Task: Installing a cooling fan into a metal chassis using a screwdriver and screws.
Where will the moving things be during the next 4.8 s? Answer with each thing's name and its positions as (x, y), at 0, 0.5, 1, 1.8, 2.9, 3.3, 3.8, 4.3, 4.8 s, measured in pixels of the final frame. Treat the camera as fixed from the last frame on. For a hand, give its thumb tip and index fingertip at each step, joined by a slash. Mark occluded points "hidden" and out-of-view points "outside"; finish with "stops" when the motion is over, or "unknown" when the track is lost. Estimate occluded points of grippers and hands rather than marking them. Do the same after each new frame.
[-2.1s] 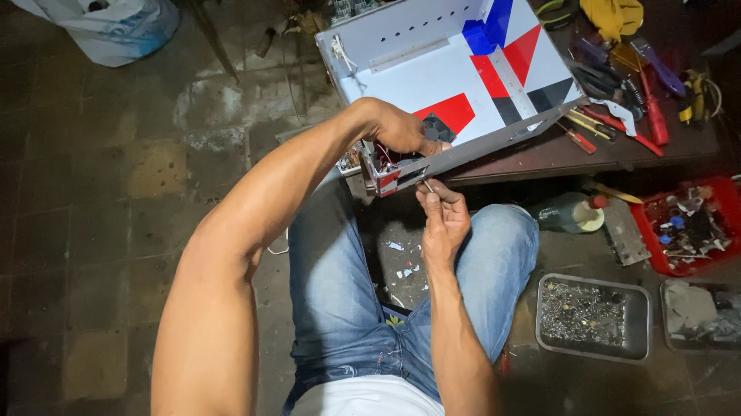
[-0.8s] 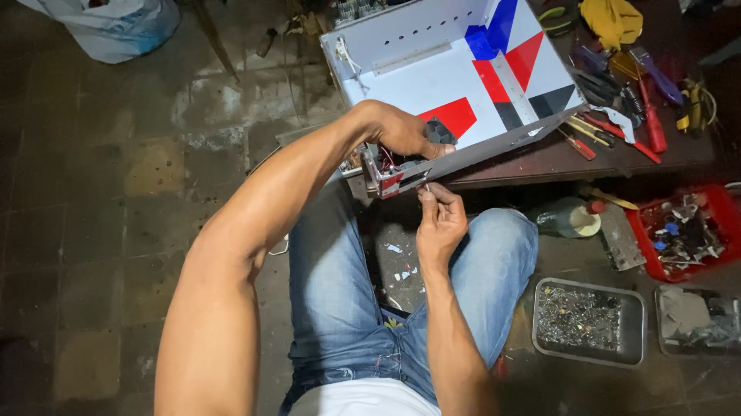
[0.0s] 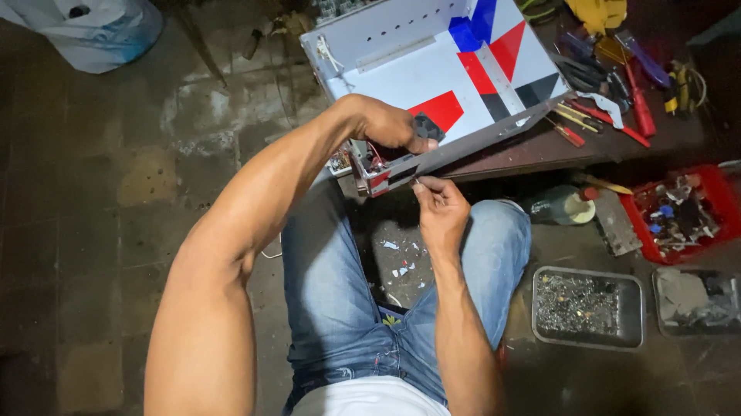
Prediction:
white metal chassis with red and blue stripes: (432, 83) (430, 82) (428, 81) (428, 75) (428, 73) (436, 87) (463, 69) (461, 65) (444, 84)
left hand: (427, 147)/(412, 147) (403, 153)/(406, 155) (398, 154)/(408, 159) (381, 151)/(392, 140) (402, 145)/(409, 145) (430, 164)/(424, 150) (415, 98)/(403, 93) (414, 100)/(401, 88) (431, 138)/(424, 132)
right hand: (418, 186)/(424, 180) (414, 180)/(422, 174) (413, 179)/(431, 171) (414, 164)/(432, 127) (408, 160)/(412, 129) (410, 179)/(483, 164) (413, 157)/(435, 151) (409, 159)/(434, 150) (408, 177)/(426, 173)

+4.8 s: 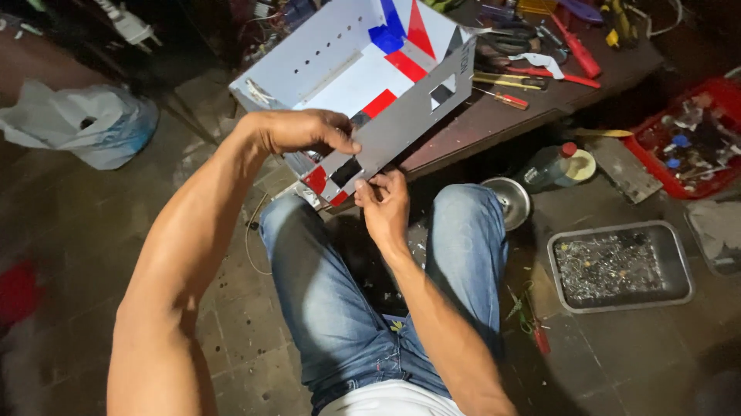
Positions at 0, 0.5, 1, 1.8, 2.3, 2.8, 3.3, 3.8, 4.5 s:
left hand: (354, 143)/(354, 138) (369, 164)/(364, 156) (369, 164)/(366, 151) (368, 165)/(366, 149) (366, 164)/(363, 148) (366, 167)/(363, 150) stops
right hand: (360, 182)/(379, 174) (373, 193)/(384, 184) (361, 209)/(366, 185) (360, 210)/(367, 189) (359, 211)/(370, 185) (350, 214)/(362, 183) (352, 221)/(361, 187) (358, 220)/(372, 196) (347, 221)/(361, 188)

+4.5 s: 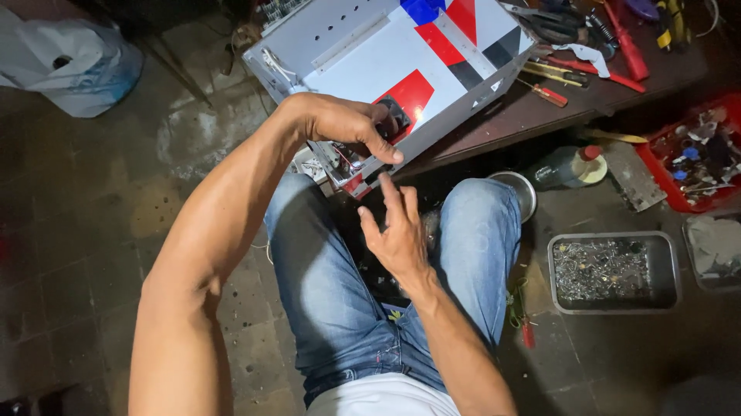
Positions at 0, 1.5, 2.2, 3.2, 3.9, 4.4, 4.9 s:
small silver screw: hidden hidden hidden (524, 330) (436, 351) (409, 318) (402, 313)
left hand: (399, 157)/(388, 141) (383, 264)/(381, 259) (455, 239)/(445, 239) (514, 328)/(513, 333) (426, 358)/(436, 351) (397, 321)/(403, 314) (391, 310)/(400, 305)
right hand: (363, 212)/(383, 177) (605, 307)/(606, 298) (602, 295)/(602, 285) (520, 340)/(533, 334) (437, 351)/(448, 322) (413, 333)/(413, 311) (405, 330)/(402, 316)

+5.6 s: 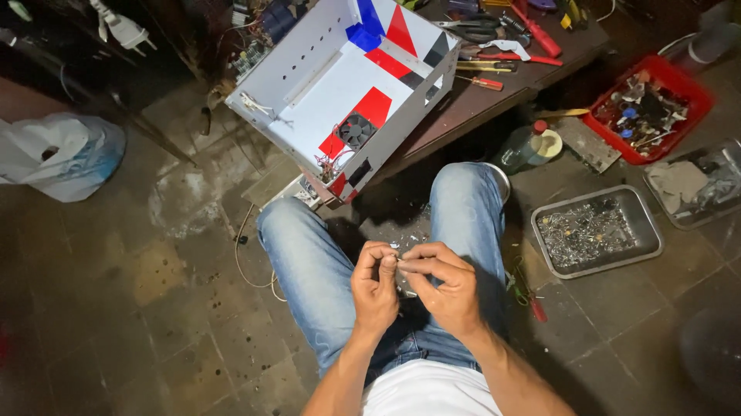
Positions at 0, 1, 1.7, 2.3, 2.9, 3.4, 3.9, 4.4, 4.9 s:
small silver screw: (398, 260) (389, 245) (382, 236) (379, 205) (363, 163) (362, 161) hidden hidden hidden
left hand: (389, 252)/(397, 257) (378, 234)/(383, 244) (369, 226)/(377, 232) (328, 197)/(338, 204) (347, 139)/(348, 149) (345, 130)/(346, 143) (344, 129)/(346, 142) (340, 117)/(348, 133) (346, 134)/(350, 143)
right hand: (402, 267)/(398, 264) (393, 248)/(391, 241) (385, 237)/(384, 234) (382, 207)/(383, 204) (364, 170)/(369, 162) (356, 163)/(366, 156) (363, 157)/(373, 143) (365, 151)/(333, 123) (370, 158)/(355, 138)

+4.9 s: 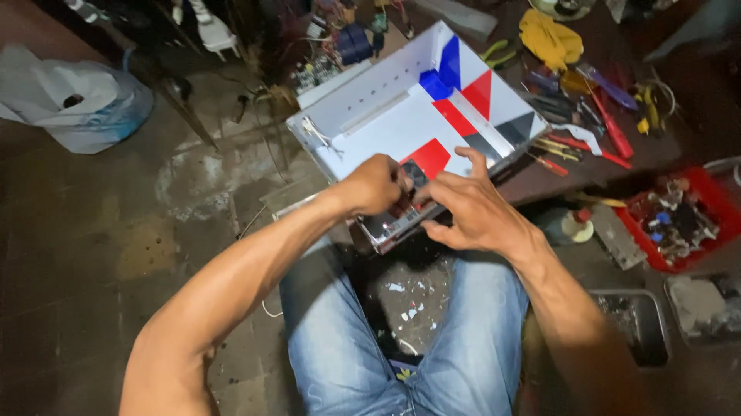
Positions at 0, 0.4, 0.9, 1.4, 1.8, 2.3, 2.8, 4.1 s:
left hand: (406, 191)/(406, 199) (408, 197)/(401, 203) (405, 202)/(410, 204) (406, 209)/(413, 203) (416, 202)/(420, 201) (409, 253)/(410, 213) (409, 257)/(413, 202) (410, 238)/(417, 198)

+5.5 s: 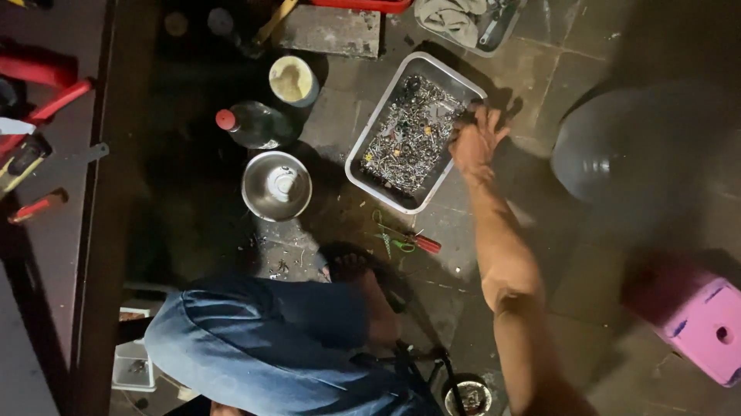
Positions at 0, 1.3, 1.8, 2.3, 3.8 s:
white metal chassis with red and blue stripes: (14, 352) (14, 352) (14, 352) (14, 352) outside
right hand: (451, 147)/(452, 132) (431, 139)/(440, 131) outside outside outside

